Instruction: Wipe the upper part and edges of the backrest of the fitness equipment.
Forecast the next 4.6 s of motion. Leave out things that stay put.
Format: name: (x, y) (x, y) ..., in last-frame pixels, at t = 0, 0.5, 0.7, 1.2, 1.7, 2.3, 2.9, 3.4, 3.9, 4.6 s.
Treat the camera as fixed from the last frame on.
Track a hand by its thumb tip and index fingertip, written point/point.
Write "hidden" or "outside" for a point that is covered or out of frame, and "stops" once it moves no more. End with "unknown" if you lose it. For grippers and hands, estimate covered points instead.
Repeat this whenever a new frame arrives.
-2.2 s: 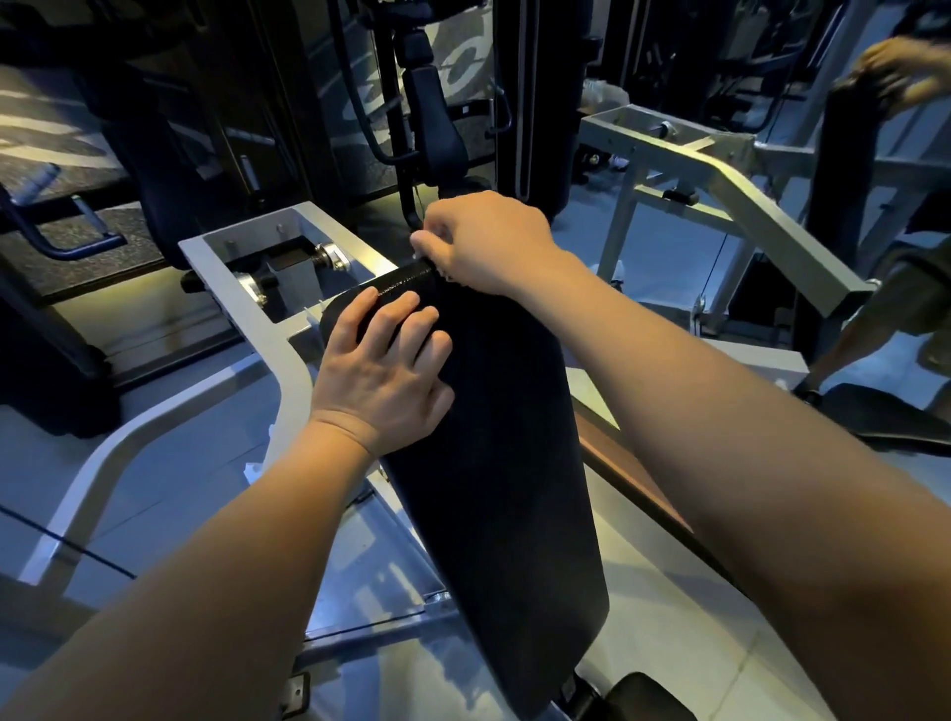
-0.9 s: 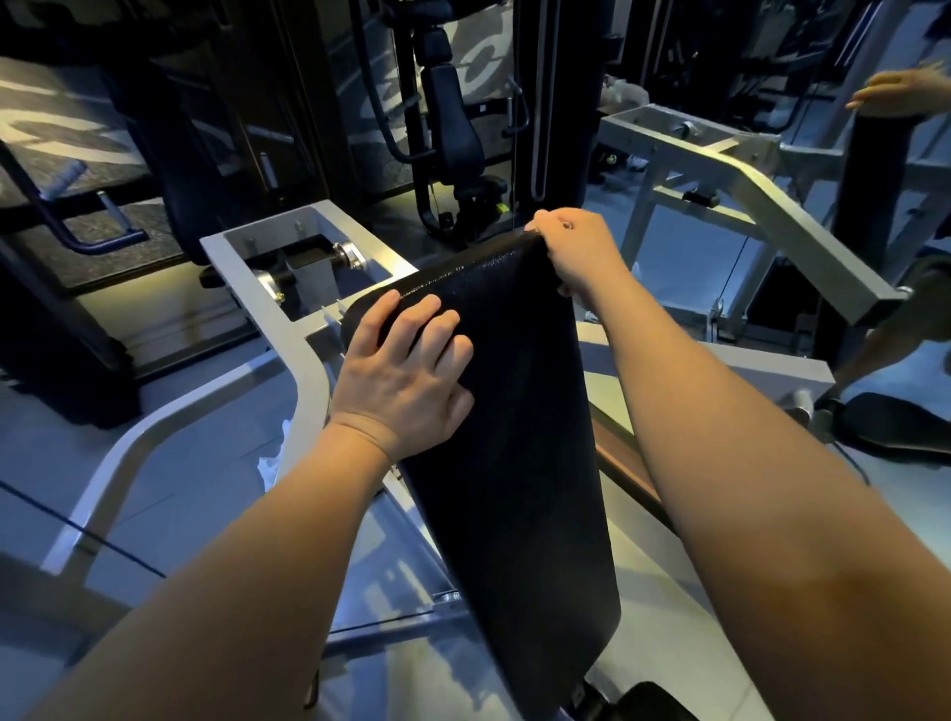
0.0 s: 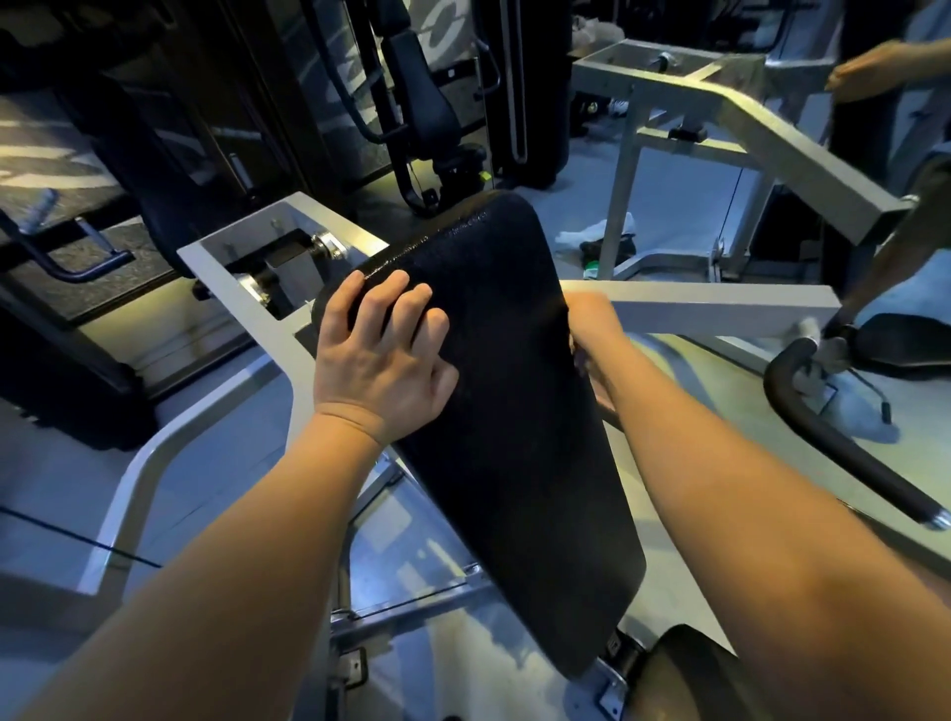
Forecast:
crumpled grayish-white cleaning wipe: (574, 349) (605, 427) (570, 317) (566, 317) (578, 334) (582, 340) (583, 435) (525, 219) (478, 193) (393, 227)
left hand: (439, 344)/(421, 315) (436, 343)/(421, 315) (437, 342)/(419, 314) (438, 344)/(421, 315) (438, 344)/(421, 316) (437, 345)/(421, 317) (437, 344)/(421, 316) (438, 344)/(420, 316) (439, 354)/(422, 311) (394, 331)/(317, 301)
right hand: (562, 314)/(567, 322) (597, 395)/(591, 416) (558, 266)/(558, 282) (570, 312)/(556, 277) (577, 333)/(545, 308) (582, 353)/(564, 329) (585, 433)/(587, 439) (519, 230)/(529, 222) (478, 192)/(460, 204) (401, 226)/(387, 235)

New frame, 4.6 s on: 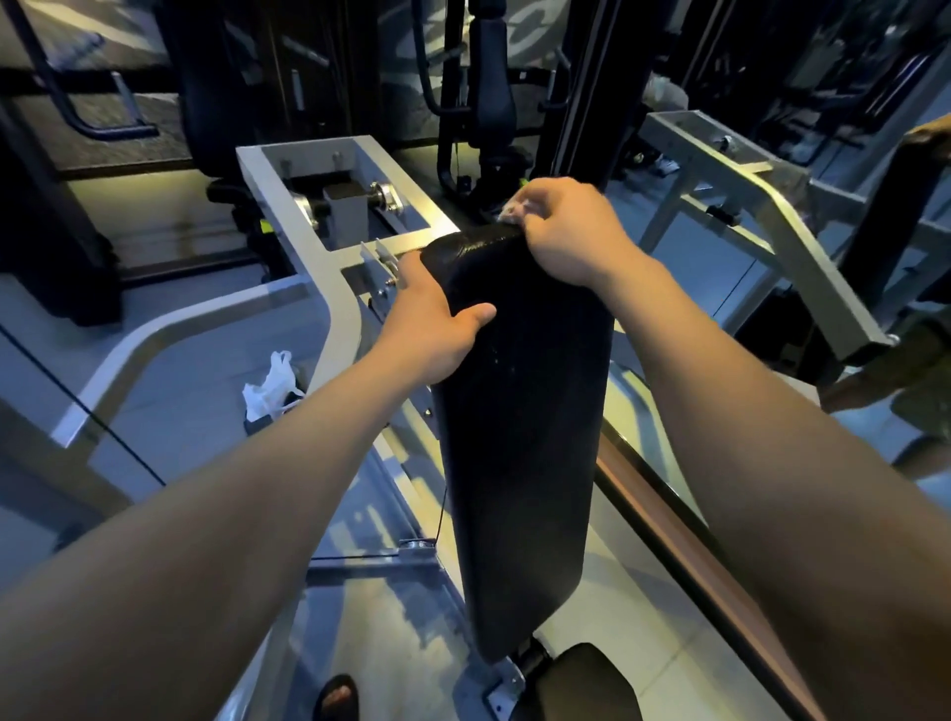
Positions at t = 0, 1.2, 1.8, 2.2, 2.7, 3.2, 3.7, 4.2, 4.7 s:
crumpled grayish-white cleaning wipe: (514, 211) (441, 235) (434, 250) (402, 325) (407, 333) (412, 405) (462, 477) (444, 422) (440, 364)
left hand: (488, 301)/(422, 251) (488, 303)/(434, 260) (401, 405)/(379, 383) (319, 427)/(335, 418) (335, 426)/(358, 423) (361, 446)/(381, 438) (437, 471)/(442, 446) (381, 415)/(393, 383) (398, 386)/(415, 368)
right hand: (524, 214)/(504, 216) (454, 230)/(438, 235) (448, 257)/(435, 255) (422, 380)/(421, 361) (430, 377)/(423, 360) (441, 435)/(438, 421) (463, 450)/(465, 434) (476, 412)/(472, 396) (472, 384)/(475, 374)

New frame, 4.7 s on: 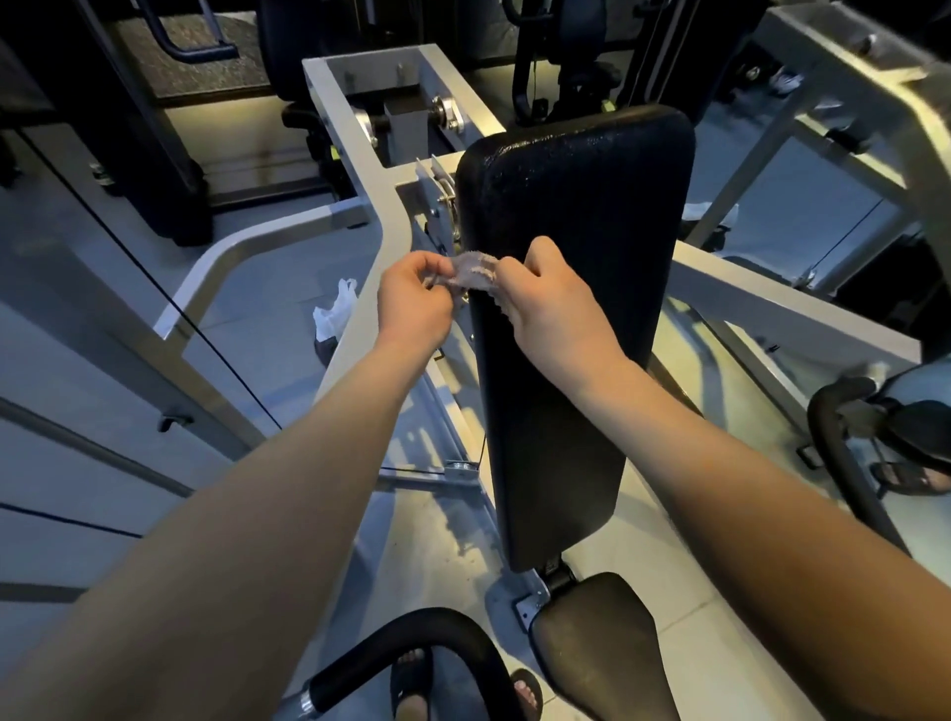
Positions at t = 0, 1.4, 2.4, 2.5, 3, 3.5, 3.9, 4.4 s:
crumpled grayish-white cleaning wipe: (475, 274) (501, 378) (497, 333) (499, 301) (507, 192) (514, 311) (526, 372) (594, 306)
left hand: (436, 295)/(452, 276) (445, 377)/(467, 371) (484, 331)/(486, 308) (496, 298)/(490, 280) (476, 211)/(487, 222) (476, 343)/(490, 332) (507, 378)/(520, 363) (511, 300)/(500, 251)
right hand: (506, 295)/(508, 283) (525, 384)/(538, 379) (505, 342)/(501, 317) (504, 309)/(505, 284) (530, 225)/(528, 223) (529, 340)/(525, 334) (534, 388)/(539, 375) (601, 318)/(605, 282)

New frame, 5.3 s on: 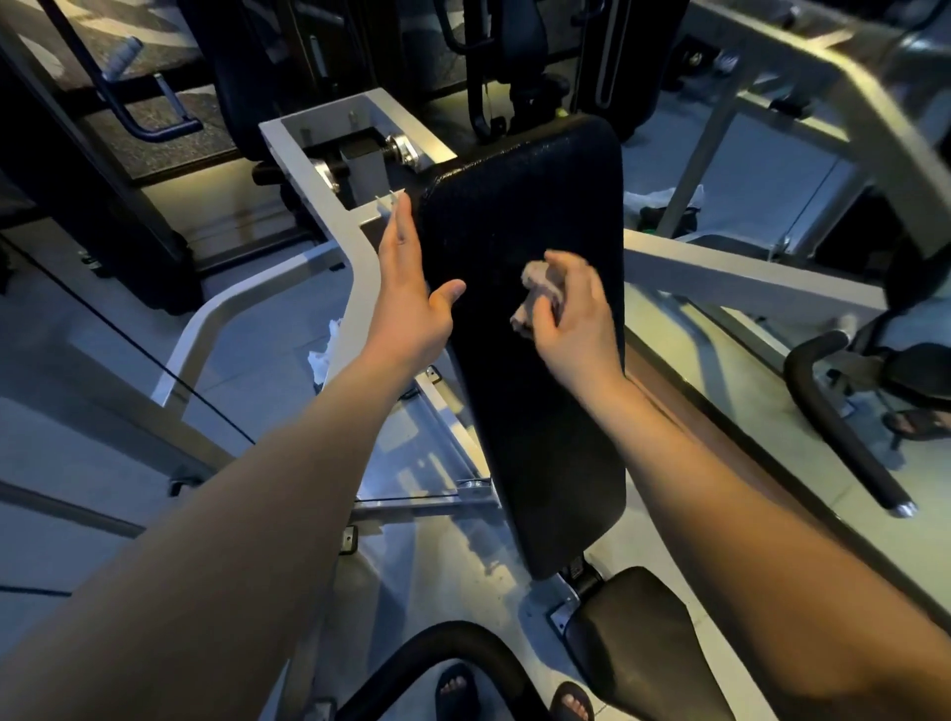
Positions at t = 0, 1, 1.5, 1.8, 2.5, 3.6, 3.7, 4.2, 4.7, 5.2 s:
crumpled grayish-white cleaning wipe: (538, 291) (490, 320) (490, 254) (481, 203) (517, 176) (542, 209) (494, 264) (515, 293) (565, 279) (573, 294)
left hand: (459, 278)/(401, 194) (454, 281)/(399, 196) (453, 281)/(397, 193) (454, 281)/(398, 190) (453, 281)/(401, 196) (455, 283)/(404, 201) (454, 284)/(403, 200) (454, 284)/(404, 198) (457, 283)/(406, 196) (464, 288)/(404, 214)
right hand: (546, 298)/(547, 258) (505, 333)/(488, 310) (506, 265)/(489, 232) (490, 216)/(487, 187) (531, 181)/(520, 152) (543, 225)/(554, 215) (496, 278)/(499, 258) (528, 299)/(520, 283) (570, 291)/(567, 271) (576, 310)/(577, 292)

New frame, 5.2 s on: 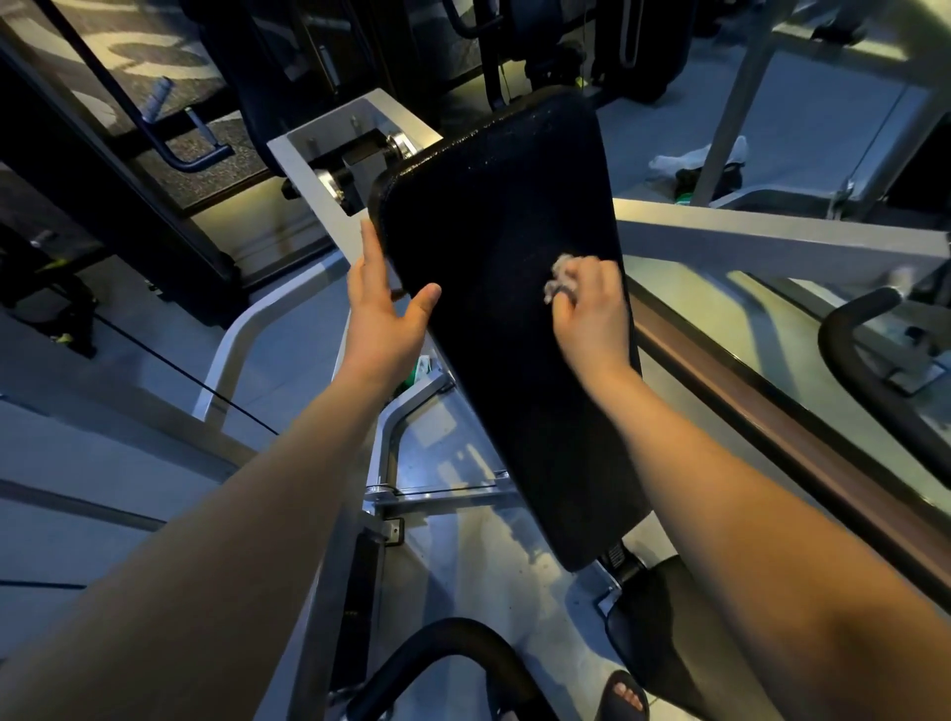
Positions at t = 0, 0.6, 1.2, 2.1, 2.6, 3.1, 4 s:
crumpled grayish-white cleaning wipe: (560, 278) (533, 243) (505, 261) (498, 435) (431, 522) (297, 638) (210, 640)
left hand: (435, 285)/(366, 218) (442, 321)/(423, 293) (438, 337)/(430, 316) (420, 458)/(423, 440) (411, 541)/(405, 504) (262, 594)/(275, 609) (152, 637)/(134, 590)
right hand: (565, 295)/(566, 275) (548, 273)/(540, 248) (528, 296)/(509, 264) (517, 452)/(500, 432) (436, 515)/(447, 521) (283, 574)/(308, 614) (257, 611)/(241, 582)

